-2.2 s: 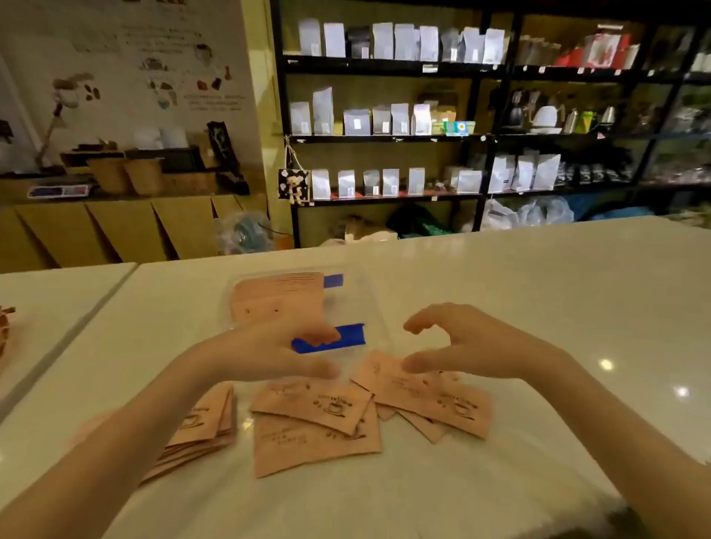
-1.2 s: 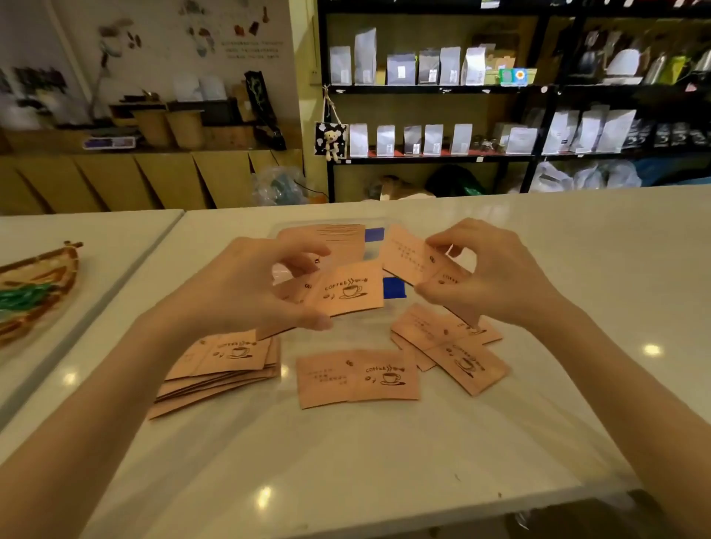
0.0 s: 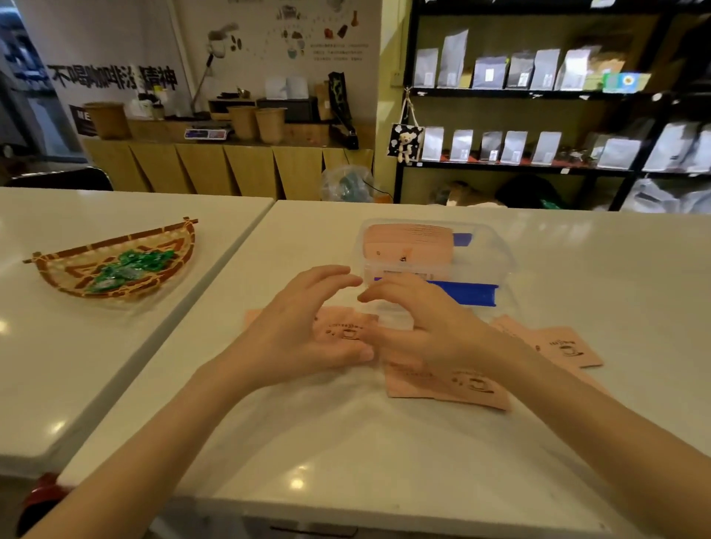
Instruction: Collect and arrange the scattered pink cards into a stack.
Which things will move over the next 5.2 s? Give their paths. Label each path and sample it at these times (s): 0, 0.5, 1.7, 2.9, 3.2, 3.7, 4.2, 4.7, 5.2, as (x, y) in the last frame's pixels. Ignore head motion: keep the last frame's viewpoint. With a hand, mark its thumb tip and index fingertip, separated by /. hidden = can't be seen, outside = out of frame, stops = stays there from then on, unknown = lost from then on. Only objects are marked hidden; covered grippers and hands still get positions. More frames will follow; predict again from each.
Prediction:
pink printed card: (447, 381) (455, 376) (320, 319) hidden hidden hidden hidden hidden hidden
pink printed card: (544, 355) (546, 360) (386, 273) (320, 331) (320, 331) (320, 331) (320, 331) (320, 331) hidden
pink printed card: (559, 347) (559, 347) (559, 347) (559, 347) (559, 347) (541, 354) (532, 363) (427, 297) (316, 318)
left hand: (378, 352)/(374, 273) (481, 405)/(479, 324) (338, 343)/(338, 290) (453, 335)/(464, 278) (552, 384)/(536, 282) (539, 381)/(502, 325) (525, 380)/(512, 326) (404, 319)/(410, 261) (294, 341)/(306, 286)
right hand: (354, 328)/(349, 293) (518, 372)/(533, 321) (379, 293)/(385, 242) (428, 313)/(412, 267) (542, 325)/(527, 291) (548, 378)/(550, 320) (545, 393)/(555, 351) (435, 327)/(433, 280) (324, 341)/(327, 290)

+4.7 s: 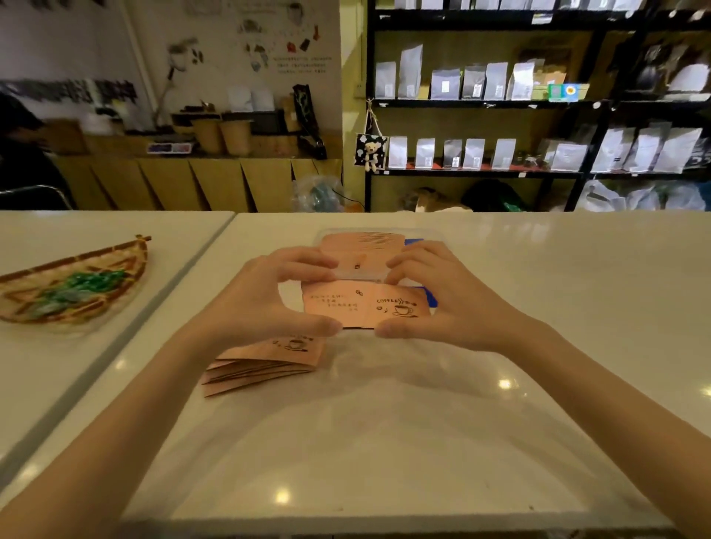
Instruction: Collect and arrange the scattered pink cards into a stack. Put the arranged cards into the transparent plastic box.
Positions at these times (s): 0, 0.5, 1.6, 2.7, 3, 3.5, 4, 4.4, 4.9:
pink printed card: (364, 303) (248, 328) hidden hidden hidden hidden hidden hidden hidden
stack of pink cards: (264, 365) (264, 365) (260, 352) (336, 336) (385, 337) (387, 339) (391, 338) (387, 336) (385, 335)
left hand: (344, 326)/(349, 269) (236, 355)/(251, 300) (235, 349)/(245, 325) (311, 352)/(311, 297) (363, 346)/(363, 293) (353, 360)/(344, 288) (381, 365)/(372, 309) (375, 359)/(359, 303) (367, 352)/(362, 307)
right hand: (371, 331)/(373, 286) (267, 353)/(273, 302) (273, 344)/(274, 325) (355, 355)/(358, 307) (405, 355)/(408, 310) (415, 367)/(408, 314) (400, 367)/(406, 308) (397, 370)/(401, 305) (394, 362)/(403, 306)

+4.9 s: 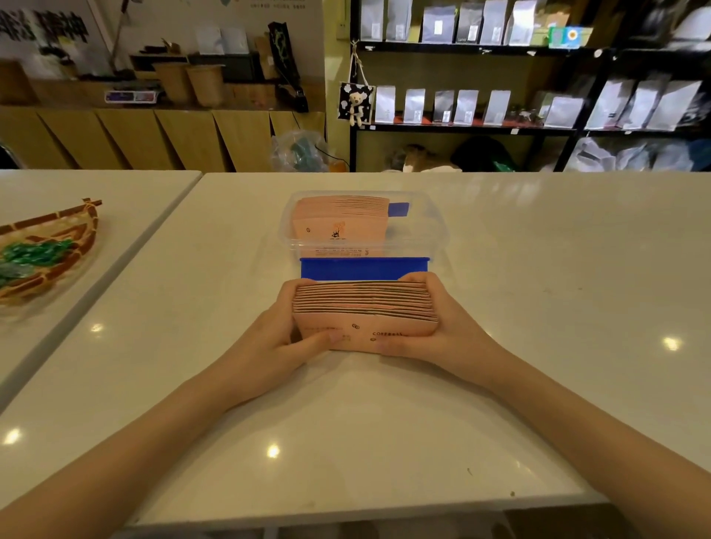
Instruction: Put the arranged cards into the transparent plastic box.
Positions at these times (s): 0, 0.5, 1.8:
stack of pink cards: (364, 315) (363, 303) (338, 227)
left hand: (345, 332)/(339, 283) (337, 322)/(344, 290) (316, 240)/(326, 213)
right hand: (374, 343)/(385, 281) (386, 323)/(379, 283) (351, 232)/(352, 204)

